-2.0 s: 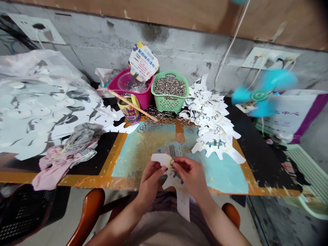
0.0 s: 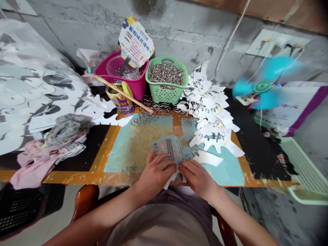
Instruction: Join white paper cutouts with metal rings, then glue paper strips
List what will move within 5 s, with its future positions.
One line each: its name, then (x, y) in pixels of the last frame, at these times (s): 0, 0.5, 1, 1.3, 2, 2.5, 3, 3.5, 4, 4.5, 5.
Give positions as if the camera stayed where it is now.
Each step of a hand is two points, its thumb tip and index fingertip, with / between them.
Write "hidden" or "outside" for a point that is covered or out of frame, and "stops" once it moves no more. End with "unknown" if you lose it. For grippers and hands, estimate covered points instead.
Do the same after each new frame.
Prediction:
left hand: (174, 171)/(177, 172) (174, 175)/(181, 171) (177, 165)/(178, 165) (171, 172)/(177, 171) (170, 173)/(177, 173) (170, 173)/(174, 175) (168, 175)/(174, 176) (166, 188)/(176, 174) (169, 186)/(176, 175) (169, 189)/(176, 177) (168, 189)/(175, 179)
right hand: (182, 174)/(178, 172) (187, 176)/(179, 166) (186, 176)/(178, 163) (185, 180)/(174, 172) (184, 181)/(173, 170) (180, 179)/(171, 168) (183, 181)/(173, 169) (182, 185)/(173, 174) (182, 186)/(176, 180) (183, 186)/(177, 182) (188, 166)/(184, 159)

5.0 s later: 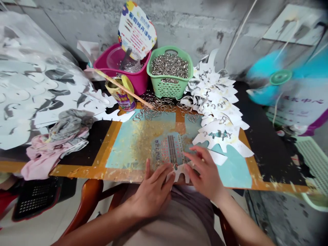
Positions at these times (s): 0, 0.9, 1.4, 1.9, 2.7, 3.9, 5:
white paper cutout with metal rings: (187, 168) (186, 191) (184, 192) (181, 182) (181, 179) (174, 171) (179, 169)
left hand: (169, 188)/(176, 178) (182, 182)/(168, 192) (173, 180)/(162, 192) (173, 179)/(172, 174) (163, 177)/(169, 166) (161, 167)/(164, 160) (173, 167)/(173, 169)
right hand: (190, 165)/(185, 158) (185, 177)/(188, 184) (180, 177)/(183, 184) (186, 169)/(187, 177) (183, 171)/(189, 179) (181, 181)/(176, 169) (177, 161)/(175, 163)

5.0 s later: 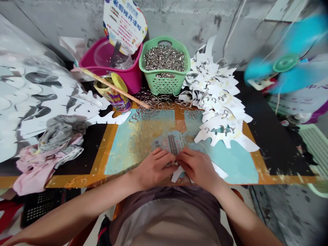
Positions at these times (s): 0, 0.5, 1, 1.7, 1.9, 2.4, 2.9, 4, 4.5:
white paper cutout with metal rings: (182, 169) (184, 169) (186, 170) (184, 170) (183, 170) (183, 171) (183, 171) (178, 170) (182, 182)
left hand: (176, 169)/(175, 170) (170, 173)/(179, 169) (176, 171)/(181, 169) (170, 167)/(174, 169) (169, 173)/(176, 169) (174, 165)/(169, 169) (175, 170)/(171, 169) (160, 190)/(157, 173) (184, 173)/(176, 181)
right hand: (180, 161)/(178, 163) (195, 165)/(191, 162) (188, 176)/(183, 164) (185, 175)/(179, 162) (184, 173)/(179, 163) (177, 172)/(179, 173) (181, 167)/(180, 170) (186, 169)/(187, 170) (187, 183)/(189, 180)

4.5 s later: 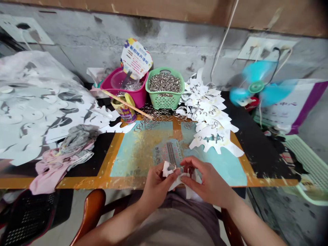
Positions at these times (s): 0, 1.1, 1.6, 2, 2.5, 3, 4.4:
white paper cutout with metal rings: (178, 177) (185, 183) (181, 171) (182, 178) (178, 187) (176, 179) (178, 182)
left hand: (180, 168)/(173, 178) (178, 168)/(177, 184) (187, 177)/(184, 184) (182, 173)/(179, 178) (178, 172)/(176, 178) unknown
right hand: (182, 177)/(184, 175) (198, 169)/(184, 175) (184, 171)/(190, 177) (186, 175)/(190, 182) (188, 183)/(194, 195) (188, 178)/(193, 187) (189, 185)/(186, 187)

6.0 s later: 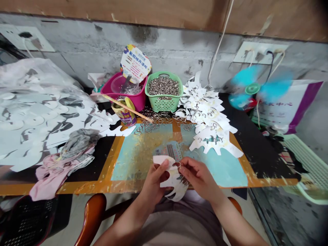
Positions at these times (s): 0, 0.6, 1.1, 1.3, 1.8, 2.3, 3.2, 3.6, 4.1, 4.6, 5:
white paper cutout with metal rings: (173, 177) (180, 173) (171, 170) (166, 170) (163, 172) (162, 172) (162, 173) (163, 172) (163, 172) (161, 172) (164, 174)
left hand: (169, 160)/(171, 166) (168, 169)/(172, 165) (156, 171)/(155, 171) (150, 174)/(146, 166) (151, 177)/(155, 167) (151, 177)/(156, 172) (151, 178)/(155, 175) (151, 181)/(156, 179) (151, 180)/(156, 178) (144, 187)/(152, 180) (149, 193)/(155, 185)
right hand: (181, 166)/(180, 172) (180, 163)/(177, 166) (171, 172)/(165, 163) (163, 174)/(157, 172) (160, 173)/(158, 178) (160, 178)/(158, 182) (163, 174)/(162, 178) (164, 177)/(157, 175) (166, 185)/(157, 173) (163, 185)/(156, 168) (161, 190)/(155, 183)

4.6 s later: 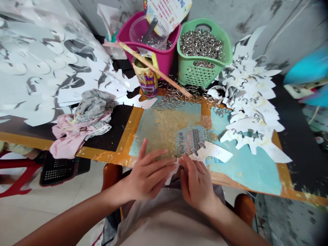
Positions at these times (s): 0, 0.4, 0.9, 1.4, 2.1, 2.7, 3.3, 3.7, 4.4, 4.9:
white paper cutout with metal rings: (187, 160) (187, 161) (189, 159) (190, 160) (194, 158) stops
left hand: (166, 172)/(177, 168) (169, 177)/(177, 170) (167, 176)/(176, 168) (164, 174)/(176, 168) (186, 160)/(190, 161) (176, 160)/(179, 161) (185, 161)/(191, 168) (176, 162)/(187, 163) (175, 174)/(189, 161) (176, 176)/(186, 165)
right hand: (185, 173)/(182, 154) (182, 177)/(175, 167) (185, 180)/(182, 163) (195, 174)/(193, 155) (195, 172)/(191, 158) (193, 174)/(184, 162) (197, 171)/(192, 166) (193, 174)/(183, 163) (198, 171)/(194, 160) (193, 173)/(185, 165)

